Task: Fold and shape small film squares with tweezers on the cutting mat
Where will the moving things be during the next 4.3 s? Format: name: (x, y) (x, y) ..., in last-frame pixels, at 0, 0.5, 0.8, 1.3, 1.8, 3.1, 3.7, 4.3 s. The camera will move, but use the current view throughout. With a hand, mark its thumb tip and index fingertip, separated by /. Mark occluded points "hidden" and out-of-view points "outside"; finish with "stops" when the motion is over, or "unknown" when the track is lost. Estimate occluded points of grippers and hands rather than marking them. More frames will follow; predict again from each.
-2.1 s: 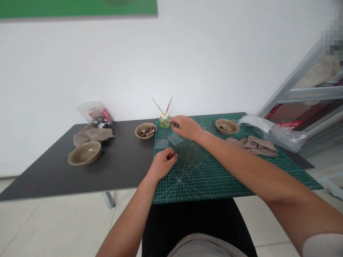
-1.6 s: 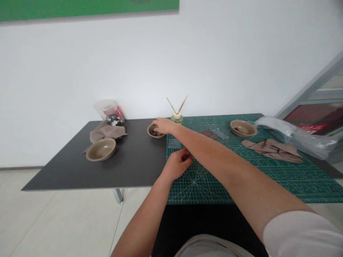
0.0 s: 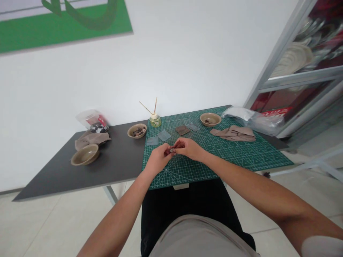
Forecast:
small gray abrasive film square: (192, 127) hidden hidden hidden hidden (183, 141) (176, 140) (171, 145)
left hand: (173, 153)/(172, 153) (173, 150)/(170, 148) (173, 152)/(171, 151) (173, 153)/(171, 151) (173, 153)/(171, 151) (173, 149)/(171, 146) stops
right hand: (172, 151)/(174, 148) (188, 134)/(188, 124) (186, 133)/(187, 125) (187, 131)/(187, 124) (191, 130)/(192, 130) (183, 142)/(183, 143) (179, 142)/(176, 140) (175, 149)/(168, 143)

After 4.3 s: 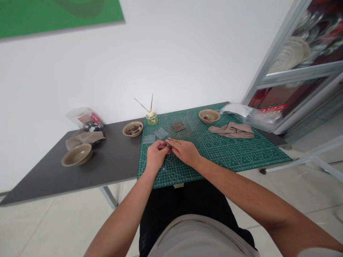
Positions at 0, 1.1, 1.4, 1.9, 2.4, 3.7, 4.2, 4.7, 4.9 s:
right hand: (173, 147)/(165, 142) (173, 147)/(164, 141) (173, 148)/(163, 142) (172, 147)/(163, 142) (173, 147)/(164, 141) (173, 148)/(165, 141) (175, 144)/(170, 136) (175, 145)/(167, 139) (172, 147)/(165, 141)

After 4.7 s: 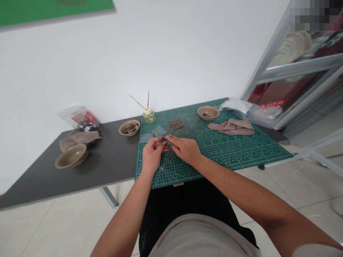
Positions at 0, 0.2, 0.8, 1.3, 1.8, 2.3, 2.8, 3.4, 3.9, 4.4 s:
small gray abrasive film square: (168, 141) (166, 143) (167, 144) (166, 145) (167, 143) (175, 137) (172, 140) (171, 142) stops
left hand: (165, 142)/(164, 139) (166, 143)/(163, 143) (167, 145)/(165, 146) (166, 145)/(164, 148) (166, 145)/(164, 145) (166, 143)/(161, 143) (168, 143)/(166, 141) (169, 146)/(168, 141) stops
right hand: (173, 144)/(164, 137) (170, 146)/(163, 140) (171, 146)/(162, 141) (171, 147)/(162, 142) (171, 146)/(161, 140) (177, 139)/(171, 134) (173, 142)/(168, 141) (171, 145)/(167, 142) (170, 144)/(169, 144) (172, 143)/(170, 144)

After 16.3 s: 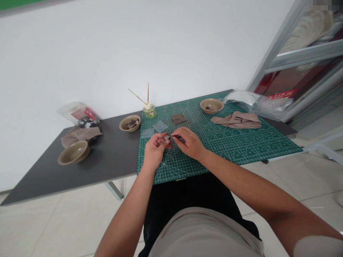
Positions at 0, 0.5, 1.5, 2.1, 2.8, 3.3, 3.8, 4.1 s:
small gray abrasive film square: (176, 136) (176, 138) (173, 139) (171, 141) (169, 133) (165, 136) stops
small dark brown workpiece: (167, 138) (168, 139) (158, 134) (159, 137) (166, 136) hidden hidden hidden
left hand: (170, 141)/(168, 135) (172, 143)/(170, 139) (158, 134)/(159, 134) (163, 136)/(160, 136) (168, 138)/(166, 137) (166, 139)/(164, 137) stops
right hand: (174, 138)/(171, 139) (171, 140)/(171, 140) (171, 138)/(172, 126) (169, 141)/(171, 131) (172, 135)/(167, 134) (172, 140)/(162, 135) stops

